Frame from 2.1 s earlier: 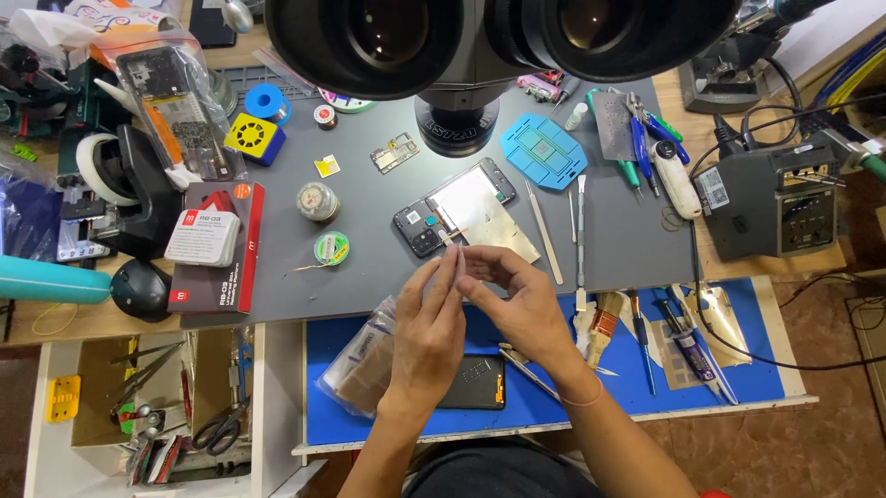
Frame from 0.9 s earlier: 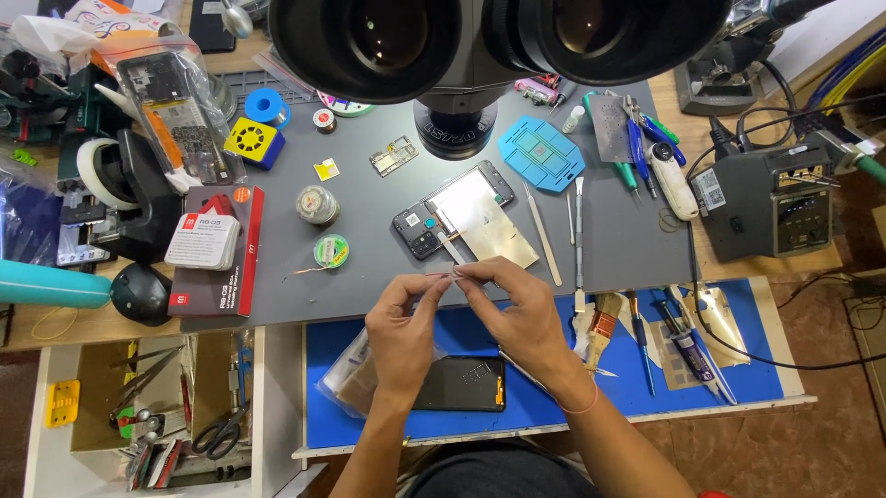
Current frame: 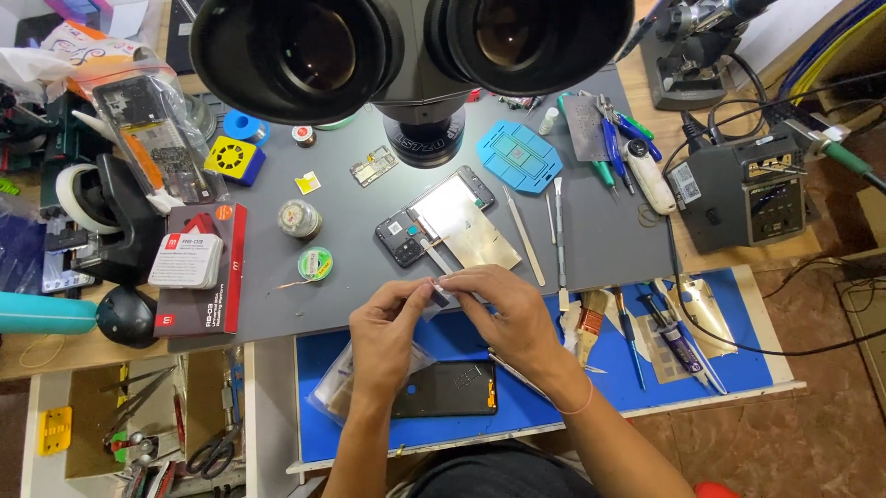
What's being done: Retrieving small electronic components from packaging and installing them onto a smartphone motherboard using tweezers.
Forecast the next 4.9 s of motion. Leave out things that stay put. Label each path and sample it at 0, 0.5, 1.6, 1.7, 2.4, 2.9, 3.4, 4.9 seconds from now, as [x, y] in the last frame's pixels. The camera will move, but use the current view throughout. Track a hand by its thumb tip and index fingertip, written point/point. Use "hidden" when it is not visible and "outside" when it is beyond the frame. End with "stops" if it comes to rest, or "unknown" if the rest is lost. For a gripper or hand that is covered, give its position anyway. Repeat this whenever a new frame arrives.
small clear zip bag: [438, 296] [440, 286] [445, 297] [445, 297] [436, 304] [426, 307] [428, 303] [429, 322]
black component tape strip: [440, 297] [450, 289] [449, 294] [450, 293] [451, 290] [453, 288] [457, 280] [436, 279]
left hand: [431, 286]/[434, 279] [454, 304]/[433, 267] [452, 304]/[445, 286] [451, 302]/[443, 284] [448, 301]/[460, 301] [443, 297]/[451, 286] [450, 291]/[454, 282] [432, 295]/[433, 290]
right hand: [455, 287]/[440, 282] [463, 283]/[456, 271] [457, 296]/[452, 293] [460, 290]/[460, 287] [458, 282]/[459, 275] [459, 278]/[460, 277] [465, 278]/[462, 262] [660, 295]/[649, 284]

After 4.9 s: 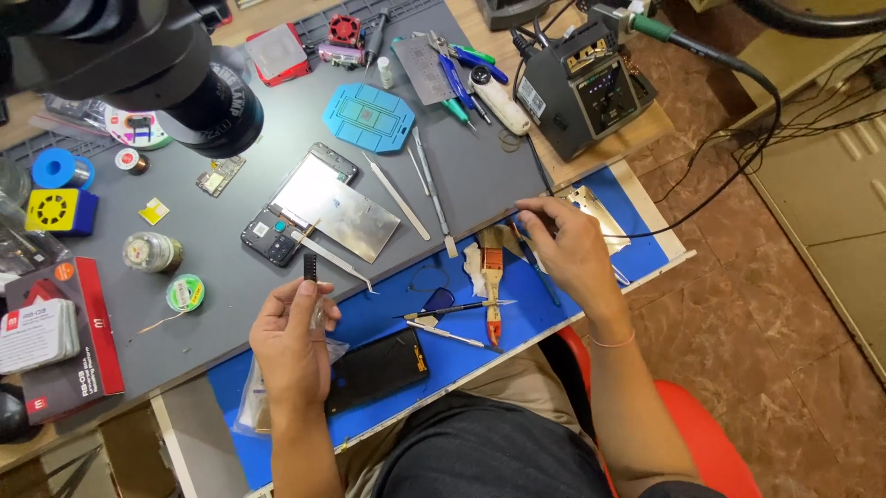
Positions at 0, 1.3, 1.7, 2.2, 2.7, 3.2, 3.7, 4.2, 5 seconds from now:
small clear zip bag: [317, 313] [304, 284] [299, 285] [309, 286] [322, 286] hidden hidden hidden hidden
black component tape strip: [310, 268] [340, 245] [340, 251] [353, 253] [368, 259] [409, 300] [397, 323] [400, 306] [394, 284]
blue-handled flush cutters: [458, 68] [424, 199] [391, 263] [383, 277] [387, 280] [429, 317] [430, 331] [432, 320] [421, 267]
left hand: [309, 285]/[312, 280] [328, 263]/[335, 253] [327, 260]/[336, 260] [337, 261]/[349, 270] [353, 262]/[360, 275] [402, 301]/[404, 314] [396, 311]/[401, 323] [395, 296]/[404, 300] [392, 305]/[391, 274]
right hand: [526, 214]/[517, 207] [453, 208]/[441, 223] [394, 276]/[381, 281] [375, 285]/[365, 275] [380, 286]/[378, 284] [426, 321]/[426, 334] [415, 335]/[423, 340] [412, 346]/[426, 324] [396, 287]/[401, 260]

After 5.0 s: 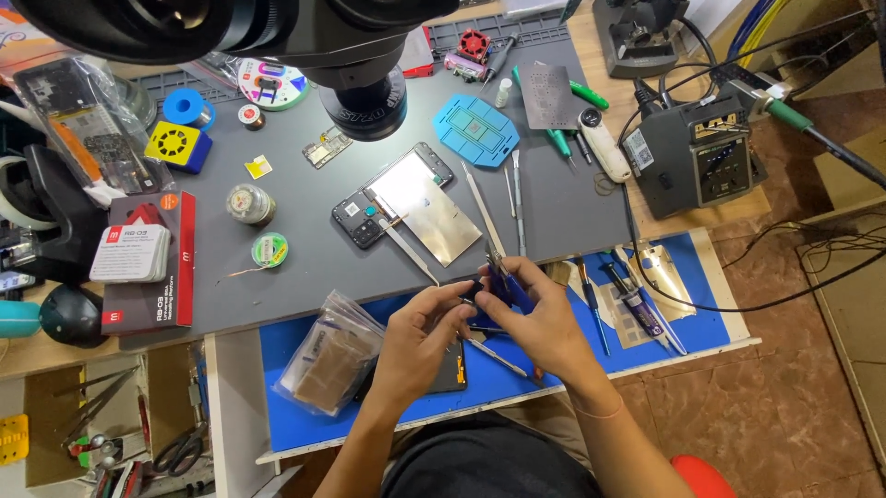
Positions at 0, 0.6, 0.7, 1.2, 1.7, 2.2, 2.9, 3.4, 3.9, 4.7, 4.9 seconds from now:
black component tape strip: [472, 292] [474, 293] [471, 297] [467, 295] [399, 281] [391, 268] [392, 260] [395, 245] [399, 240] stops
blue-handled flush cutters: [505, 284] [506, 285] [501, 286] [507, 281] [576, 222] [567, 212] stops
straight silver tweezers: [485, 213] [485, 213] [485, 213] [485, 213] [485, 213] [485, 213] [473, 187] [503, 243] [496, 249] [475, 251] [475, 252]
left hand: [466, 311]/[471, 282] [464, 307]/[469, 291] [461, 310]/[464, 296] [461, 296]/[471, 290] [394, 288]/[400, 278] [388, 279]/[391, 261] [385, 267]/[388, 257] [389, 252]/[392, 240] [394, 247]/[397, 235] stops
right hand: [475, 296]/[483, 271] [480, 298]/[480, 272] [469, 308]/[476, 275] [475, 288]/[479, 273] [559, 240]/[565, 222] [548, 220]/[578, 192] [475, 196]/[483, 194] [500, 213]/[486, 198] [457, 236]/[438, 227] [441, 246]/[427, 234] [443, 245]/[430, 233]

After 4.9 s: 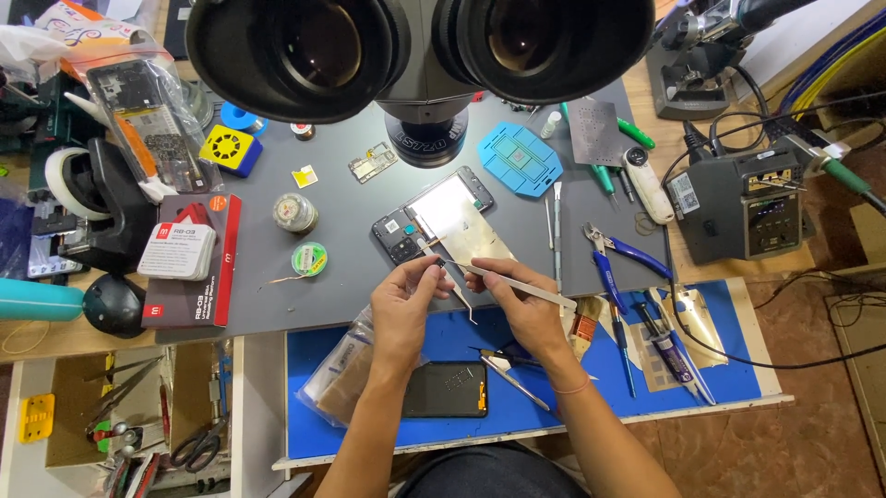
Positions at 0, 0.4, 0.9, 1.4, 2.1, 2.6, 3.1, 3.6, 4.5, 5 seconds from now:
straight silver tweezers: [515, 284] [513, 282] [514, 283] [512, 283] [512, 284] [509, 290] [502, 298] [496, 312] [517, 305] [518, 303]
left hand: [436, 269]/[438, 256] [436, 270]/[439, 256] [436, 270]/[439, 256] [436, 271]/[439, 257] [436, 271]/[440, 257] [435, 271]/[438, 257] [434, 270]/[435, 256] [435, 264]/[436, 261] [442, 215]/[436, 217] [442, 217]/[436, 219]
right hand: [484, 273]/[471, 260] [479, 273]/[468, 258] [479, 274]/[468, 259] [478, 274]/[467, 259] [480, 276]/[469, 259] [473, 280]/[466, 263] [471, 288]/[462, 271] [464, 297]/[455, 284] [490, 289]/[483, 273] [489, 285]/[482, 270]

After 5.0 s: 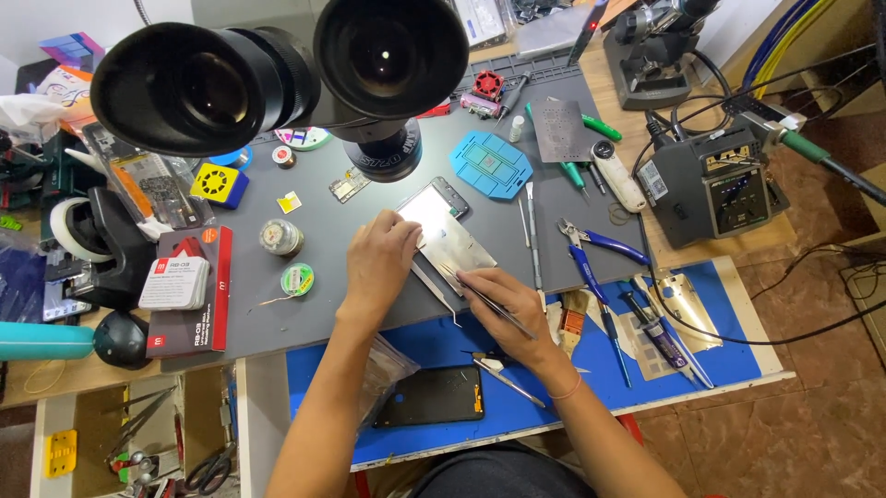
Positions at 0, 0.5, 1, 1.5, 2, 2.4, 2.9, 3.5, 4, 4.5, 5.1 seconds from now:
straight silver tweezers: [493, 304] [492, 301] [493, 291] [480, 220] [471, 220] [474, 215] [469, 221] [470, 221] [472, 220] [479, 212] [482, 187]
left hand: [420, 229]/[415, 231] [386, 232]/[385, 228] [350, 264]/[354, 256] [344, 261]/[343, 248] [338, 261]/[341, 250] stops
right hand: [463, 290]/[454, 276] [461, 288]/[454, 269] [462, 280]/[459, 262] [453, 229]/[455, 214] [440, 232]/[443, 218] [443, 227]/[447, 214] [437, 233]/[443, 218] [440, 233]/[443, 218] [439, 231]/[442, 217] [445, 222]/[451, 209] [478, 180]/[476, 184]

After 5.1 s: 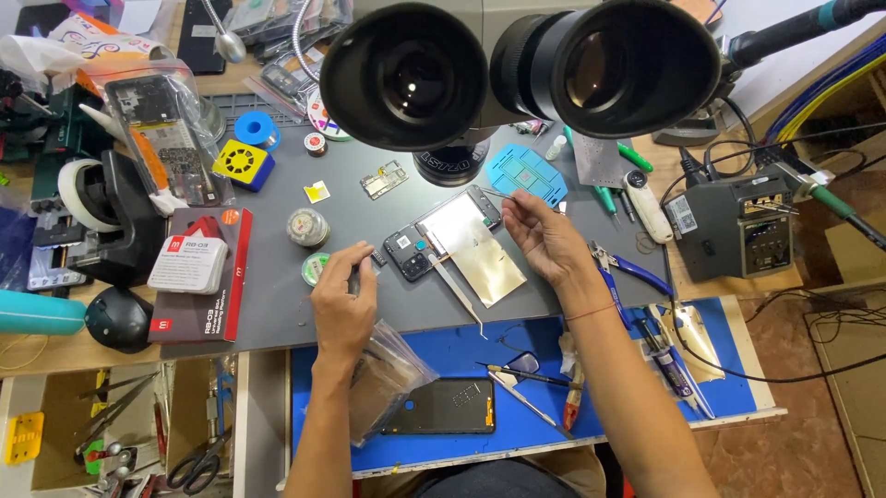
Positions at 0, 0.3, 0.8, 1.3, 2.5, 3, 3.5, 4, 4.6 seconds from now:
straight silver tweezers: [519, 201] [519, 201] [531, 216] [538, 229] [538, 235] stops
left hand: [366, 259]/[374, 249] [366, 259]/[374, 249] [367, 262]/[372, 248] [352, 282]/[358, 261] [335, 275]/[337, 269] [341, 276]/[343, 271] [352, 281]/[347, 276] [323, 280]/[331, 266] [367, 287]/[359, 264]
right hand: [518, 193]/[513, 196] [518, 193]/[513, 197] [511, 211]/[511, 211] [512, 226]/[512, 223] [511, 232]/[511, 226] [510, 233]/[510, 228] [507, 234]/[507, 229] [506, 238]/[507, 231] [500, 236]/[502, 230]

